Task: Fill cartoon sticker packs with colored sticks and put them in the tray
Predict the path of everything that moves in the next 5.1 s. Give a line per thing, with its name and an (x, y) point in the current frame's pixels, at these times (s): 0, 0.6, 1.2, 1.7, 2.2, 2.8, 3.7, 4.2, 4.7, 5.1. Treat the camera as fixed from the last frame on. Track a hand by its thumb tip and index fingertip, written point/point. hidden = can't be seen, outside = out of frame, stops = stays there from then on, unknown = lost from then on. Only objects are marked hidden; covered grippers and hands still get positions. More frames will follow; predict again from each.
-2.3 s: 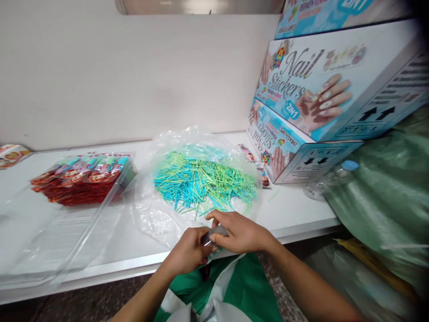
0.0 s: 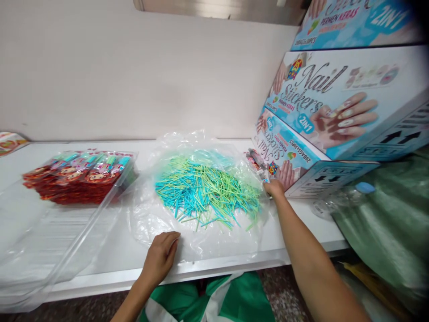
stack of brown-haired cartoon packs: (267, 182) (202, 227) (190, 237) (176, 229) (177, 224) (146, 226) (142, 231) stops
thin rubber band: hidden hidden hidden hidden hidden (299, 218) (291, 224) stops
single cartoon sticker pack: hidden hidden hidden hidden hidden hidden (152, 229) (181, 258) (183, 254) (177, 253)
left hand: (177, 244)/(182, 235) (196, 217)/(202, 215) (184, 225)/(188, 224) (165, 219)/(168, 214) (166, 219)/(172, 211) (146, 217)/(145, 218) (150, 220)/(155, 219) (180, 230)/(181, 229) (180, 228)/(185, 228) (178, 231)/(180, 231)
right hand: (276, 173)/(283, 163) (207, 230)/(208, 222) (199, 240)/(200, 242) (208, 274)/(207, 280) (214, 260)/(209, 264) (296, 215)/(297, 214) (202, 225)/(201, 218) (181, 255)/(187, 259) (186, 245)/(189, 253) (197, 200)/(204, 200)

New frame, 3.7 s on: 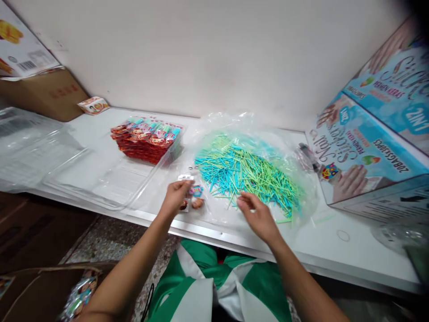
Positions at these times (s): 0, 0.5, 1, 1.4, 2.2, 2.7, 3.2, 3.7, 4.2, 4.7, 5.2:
single cartoon sticker pack: (194, 192) (218, 223) (218, 221) (213, 218) (207, 214) (212, 214) (215, 215) (212, 198) (220, 216) (222, 218) (224, 207)
left hand: (194, 184)/(196, 185) (220, 200)/(220, 200) (220, 199)/(223, 200) (217, 200)/(217, 202) (210, 198)/(211, 198) (215, 197)/(215, 198) (220, 198)/(219, 199) (222, 198)/(220, 197) (235, 204)/(231, 204) (235, 204)/(235, 206) (238, 208)/(235, 210)
right hand: (240, 203)/(239, 197) (218, 221)/(221, 226) (222, 215)/(222, 223) (233, 181)/(238, 183) (236, 185)/(237, 189) (243, 193)/(240, 192) (242, 196)/(238, 194) (244, 201)/(240, 201) (252, 186)/(246, 190) (255, 178)/(252, 181) (250, 180)/(242, 182)

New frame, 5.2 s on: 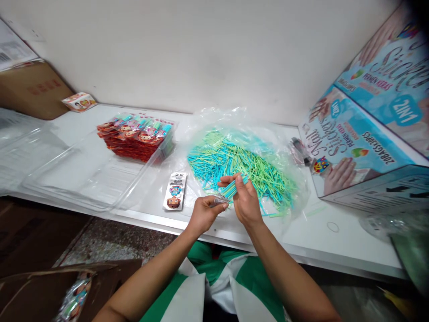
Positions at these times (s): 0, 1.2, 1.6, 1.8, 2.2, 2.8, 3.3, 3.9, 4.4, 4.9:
single cartoon sticker pack: (216, 204) (216, 228) (217, 229) (218, 231) (217, 232) (220, 237) (219, 237) (218, 236) (216, 232) (216, 232)
small bunch of blue and green sticks: (231, 189) (221, 201) (222, 202) (224, 202) (225, 203) (227, 208) stops
left hand: (229, 205)/(227, 207) (226, 204)/(230, 209) (226, 205)/(230, 209) (227, 206)/(231, 211) (229, 208)/(233, 213) (230, 210)/(237, 215) (230, 211)/(236, 215) (230, 212)/(237, 217) (232, 214)/(234, 221) (231, 214)/(233, 220)
right hand: (240, 176)/(233, 178) (228, 195)/(228, 204) (232, 197)/(231, 206) (233, 198)/(229, 200) (233, 199)/(230, 196) (232, 199)/(228, 196) (232, 201)/(228, 200) (229, 201)/(227, 200) (228, 200)/(225, 201) (229, 197)/(227, 199)

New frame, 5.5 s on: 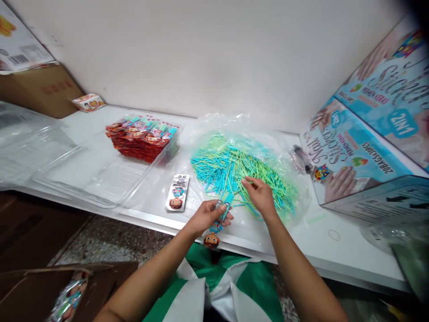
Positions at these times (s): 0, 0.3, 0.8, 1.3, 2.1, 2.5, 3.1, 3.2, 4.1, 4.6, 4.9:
single cartoon sticker pack: (217, 225) (218, 225) (209, 222) (213, 226) (214, 227) (214, 227) (215, 222) (215, 222) (219, 219) (220, 216) (221, 214)
small bunch of blue and green sticks: (225, 204) (227, 205) (216, 202) (220, 203) (222, 205) (220, 208) (219, 208) (220, 207) (223, 208) stops
left hand: (227, 206)/(229, 210) (229, 206)/(229, 210) (218, 204)/(220, 207) (223, 207)/(224, 209) (227, 211)/(227, 212) (227, 211)/(227, 210) (228, 209)/(227, 208) (230, 209)/(228, 209) (230, 217)/(228, 213) (230, 214)/(229, 209) (228, 212)/(231, 202)
right hand: (244, 180)/(242, 178) (229, 190)/(224, 189) (237, 202)/(235, 204) (237, 190)/(233, 180) (233, 190)/(235, 181) (230, 199)/(225, 198) (226, 202)/(224, 195) (226, 202)/(225, 197) (244, 181)/(242, 181) (233, 194)/(227, 189) (235, 193)/(232, 190)

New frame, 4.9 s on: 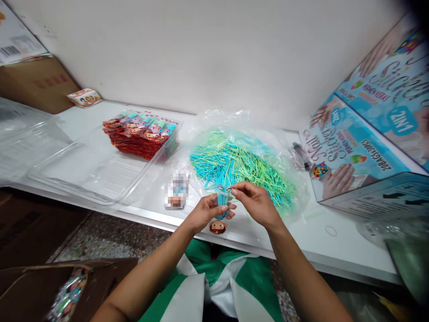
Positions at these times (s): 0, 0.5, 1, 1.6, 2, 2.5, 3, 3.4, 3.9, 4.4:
single cartoon sticker pack: (221, 211) (224, 204) (227, 206) (227, 207) (225, 208) (226, 206) (229, 205) stops
small bunch of blue and green sticks: (223, 202) (224, 199) (228, 200) (229, 203) (226, 202) (227, 198) (231, 194) stops
left hand: (228, 209)/(231, 200) (228, 211)/(230, 208) (231, 216)/(233, 213) (231, 217)/(231, 212) (230, 217)/(233, 212) (230, 218)/(234, 212) (230, 221)/(237, 218) (231, 223)/(238, 219) (231, 217)/(235, 220) (234, 220)/(233, 218)
right hand: (235, 190)/(232, 187) (238, 193)/(232, 191) (234, 193)/(230, 188) (233, 190)/(230, 182) (230, 192)/(225, 189) (231, 188)/(226, 188) (238, 181)/(231, 182) stops

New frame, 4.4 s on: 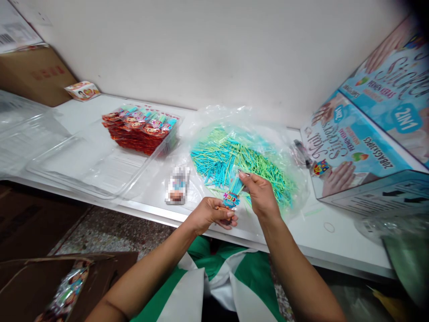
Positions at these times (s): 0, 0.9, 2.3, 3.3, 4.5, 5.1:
single cartoon sticker pack: (232, 198) (228, 202) (236, 196) (230, 201) (222, 191) (126, 165)
small bunch of blue and green sticks: (235, 188) (230, 192) (238, 185) (232, 192) (226, 180) (132, 161)
left hand: (235, 215)/(234, 213) (234, 201)/(235, 205) (232, 208)/(238, 216) (233, 209)/(235, 207) (223, 195)/(224, 195) (132, 170)/(125, 165)
right hand: (242, 175)/(237, 175) (233, 180)/(227, 183) (243, 171)/(238, 172) (232, 183)/(229, 180) (226, 185)/(223, 181) (233, 185)/(230, 182)

